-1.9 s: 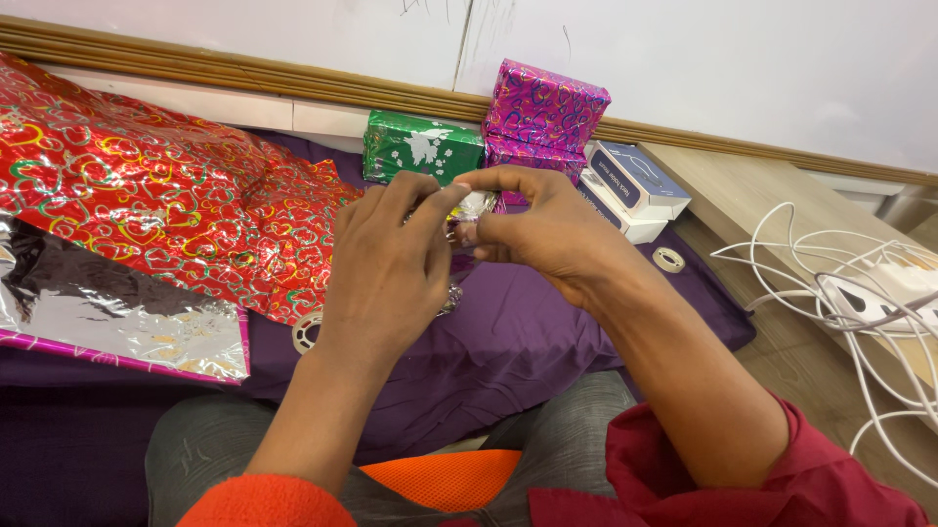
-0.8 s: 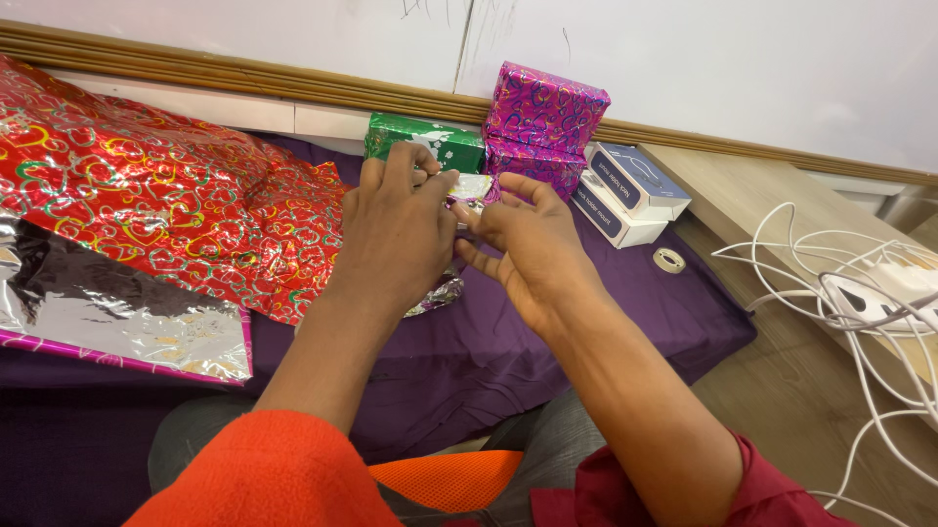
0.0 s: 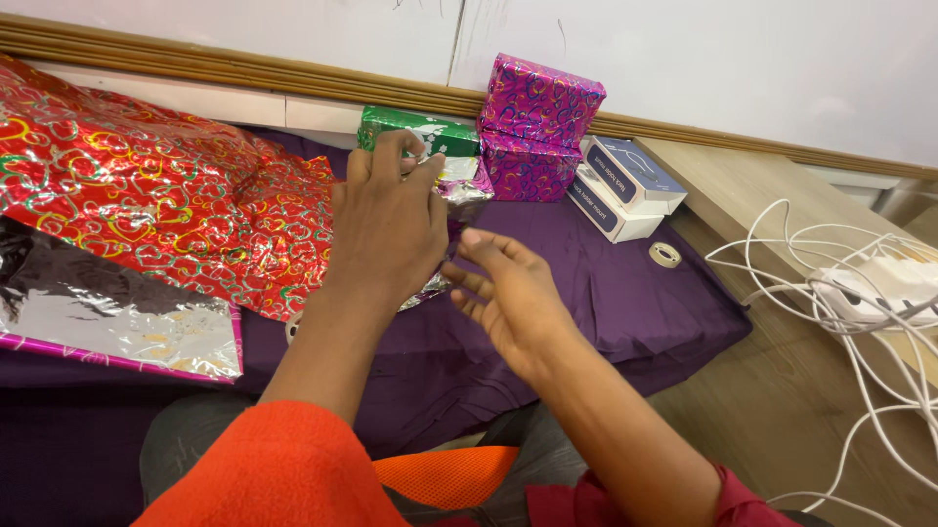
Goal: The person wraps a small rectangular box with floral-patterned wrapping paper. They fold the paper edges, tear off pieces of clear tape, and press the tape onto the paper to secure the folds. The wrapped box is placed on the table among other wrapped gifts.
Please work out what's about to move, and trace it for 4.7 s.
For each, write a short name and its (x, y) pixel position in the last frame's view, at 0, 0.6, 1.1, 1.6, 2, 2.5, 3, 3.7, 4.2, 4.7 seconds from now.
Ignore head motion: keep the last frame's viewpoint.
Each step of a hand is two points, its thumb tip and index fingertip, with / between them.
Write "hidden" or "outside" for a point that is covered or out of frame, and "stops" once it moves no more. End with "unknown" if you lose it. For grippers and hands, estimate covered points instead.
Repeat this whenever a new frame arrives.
box wrapped in silver floral paper: (444, 209) (445, 212) (445, 210) (405, 212) (405, 212) (411, 220) (443, 225) (455, 223) (446, 248) (491, 200)
small strip of clear tape: hidden hidden hidden (436, 301) (485, 227) (510, 198) (534, 194) (547, 183) (551, 230) (584, 178)
left hand: (432, 199)/(436, 164) (443, 210)/(444, 167) (442, 210)/(446, 172) (405, 308)/(407, 269) (406, 289)/(411, 238) (415, 295)/(424, 246) (452, 274)/(463, 215) (459, 261)/(463, 210) (464, 308)/(485, 274) (504, 240)/(507, 190)
right hand: (469, 239)/(470, 237) (466, 202)/(456, 220) (465, 221)/(455, 233) (446, 301)/(441, 319) (505, 251)/(492, 252) (486, 238)/(503, 215) (510, 226)/(526, 211) (532, 212)/(537, 197) (547, 244)/(545, 242) (619, 187)/(600, 185)

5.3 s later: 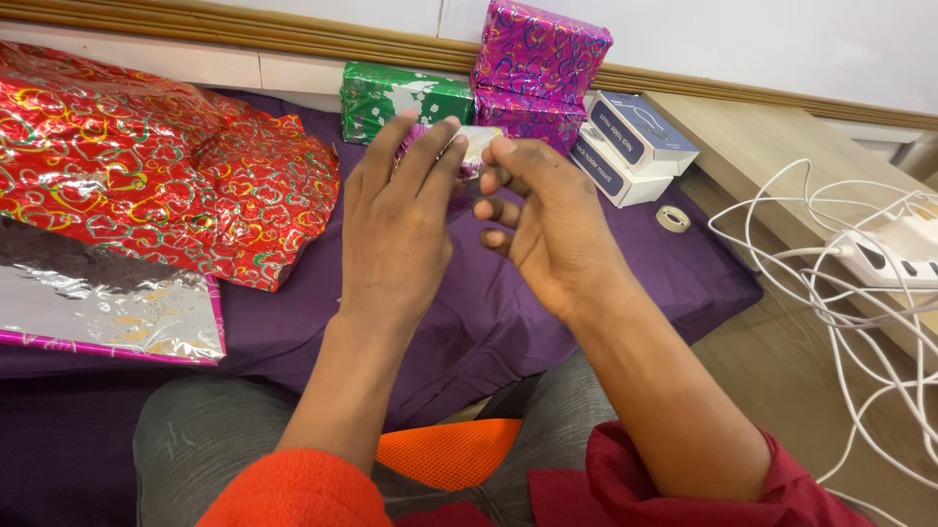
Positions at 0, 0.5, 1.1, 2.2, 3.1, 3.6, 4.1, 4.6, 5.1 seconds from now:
box wrapped in silver floral paper: (451, 152) (462, 148) (472, 144) (477, 159) (490, 159) (491, 160) (495, 165) (501, 166) (489, 167)
left hand: (440, 189)/(460, 133) (441, 185)/(468, 128) (489, 145)/(462, 116) (486, 151)/(482, 133) (511, 104)/(475, 136) (491, 153)/(471, 148) (493, 134)/(485, 135) (506, 135)/(485, 127) (486, 133)/(466, 140)
right hand: (515, 140)/(500, 156) (525, 123)/(531, 161) (576, 110)/(505, 142) (549, 141)/(492, 171) (502, 191)/(473, 191) (496, 203)/(475, 190) (500, 200)/(478, 194) (501, 214)/(476, 190) (493, 210)/(464, 201)

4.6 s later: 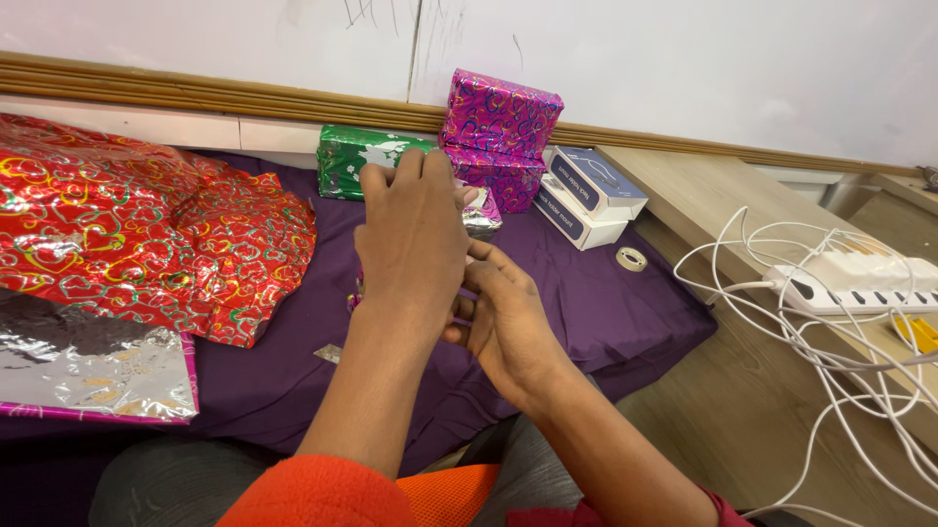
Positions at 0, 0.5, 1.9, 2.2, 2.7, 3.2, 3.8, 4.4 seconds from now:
box wrapped in silver floral paper: (466, 220) (456, 221) (433, 235) (435, 235) (450, 241) (431, 317) (443, 404) (443, 404)
left hand: (470, 191)/(450, 184) (451, 189)/(433, 196) (435, 198)/(421, 203) (434, 195)/(419, 202) (426, 174)/(393, 170) (474, 313)/(453, 304) (400, 438)/(388, 422) outside
right hand: (468, 263)/(445, 242) (461, 261)/(433, 252) (438, 246)/(440, 287) (440, 252)/(439, 288) (469, 261)/(463, 281) (501, 293)/(461, 308) (494, 376)/(480, 369) (465, 523)/(456, 518)

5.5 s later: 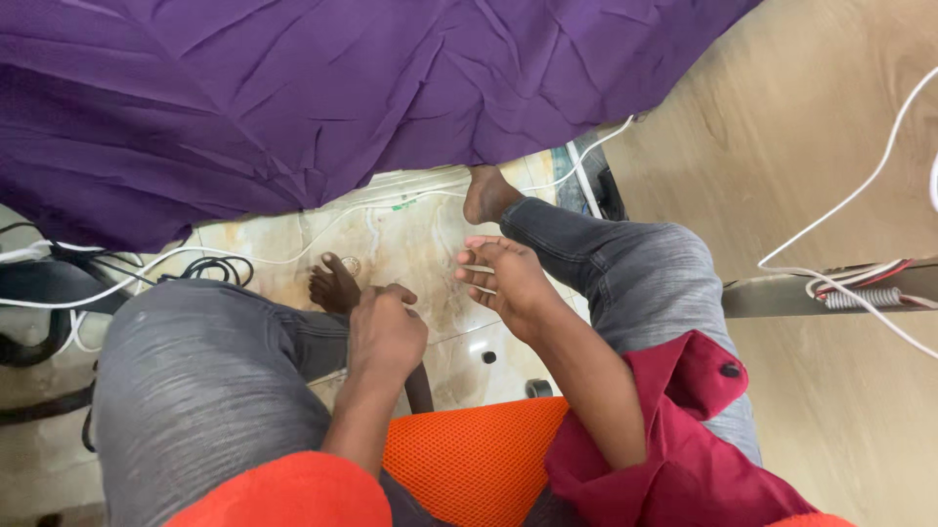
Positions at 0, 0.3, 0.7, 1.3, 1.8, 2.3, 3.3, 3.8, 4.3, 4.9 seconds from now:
larger clear tape roll with white spoked core: (346, 266) (346, 266) (346, 266) (346, 266) (403, 276) (461, 285) (549, 20) outside outside outside
left hand: (407, 316)/(412, 298) (416, 307)/(419, 291) (447, 305)/(450, 295) (463, 305)/(467, 298) (445, 304)/(448, 299) (452, 292)/(456, 284) (428, 177)/(434, 163) outside outside outside
right hand: (478, 249)/(469, 247) (474, 264)/(466, 263) (509, 257)/(500, 256) (558, 271)/(547, 266) (528, 273)/(519, 268) (504, 221)/(535, 213) outside outside outside unknown

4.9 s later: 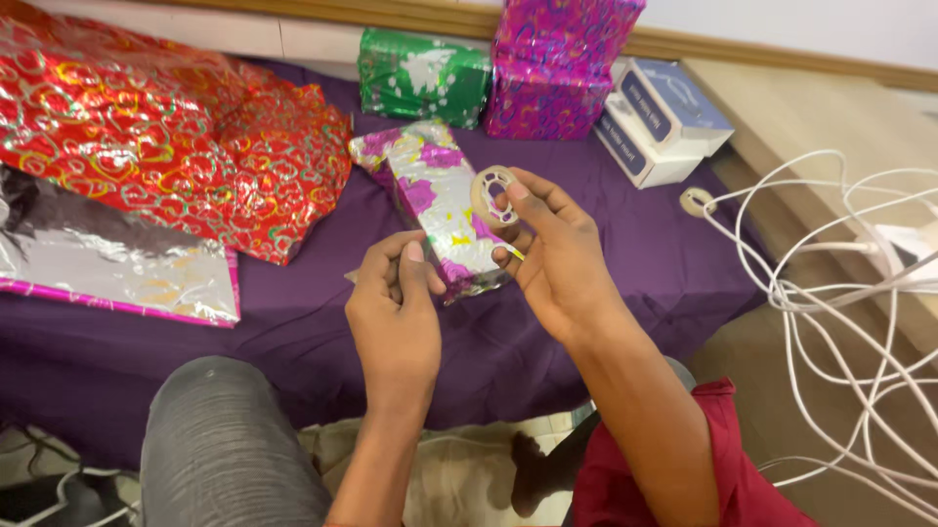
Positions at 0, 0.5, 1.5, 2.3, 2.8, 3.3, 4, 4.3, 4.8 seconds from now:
larger clear tape roll with white spoked core: (497, 196) (515, 225) (471, 161) (458, 198) (427, 197) (445, 198) (455, 190) (458, 219) (471, 298)
left hand: (415, 247)/(425, 236) (401, 286)/(413, 279) (336, 195)/(340, 184) (367, 208)/(370, 201) (389, 200)/(391, 191) (367, 218)/(372, 212) (368, 226)/(375, 220) (362, 244)/(370, 235) (402, 357)/(367, 305)
right hand: (519, 190)/(511, 178) (535, 222)/(528, 207) (487, 155)/(484, 143) (470, 191)/(469, 182) (442, 185)/(435, 175) (455, 191)/(456, 185) (468, 185)/(471, 177) (473, 213)/(475, 203) (489, 292)/(489, 280)

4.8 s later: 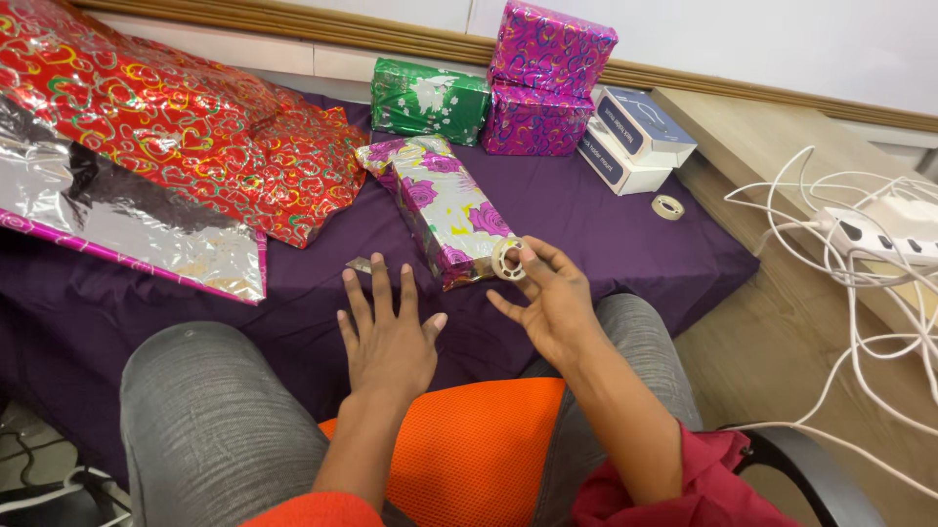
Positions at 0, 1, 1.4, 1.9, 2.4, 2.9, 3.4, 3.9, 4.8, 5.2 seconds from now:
larger clear tape roll with white spoked core: (510, 259) (506, 188) (471, 183) (455, 198) (462, 207) (499, 225) (515, 222) (493, 219) (515, 243) (526, 236)
left hand: (443, 318)/(405, 268) (497, 214)/(484, 201) (469, 218)/(470, 191) (462, 225)/(458, 197) (464, 232)/(470, 199) (501, 253)/(513, 222) (509, 257)/(516, 222) (511, 238)/(502, 214) (515, 269)/(516, 231) (519, 252)/(528, 221)
right hand: (529, 252)/(526, 242) (525, 187)/(516, 178) (508, 167)/(501, 146) (475, 195)/(478, 183) (486, 217)/(484, 196) (529, 235)/(526, 211) (533, 241)/(525, 183) (517, 240)/(519, 202) (548, 237)/(542, 229) (557, 240)/(555, 225)

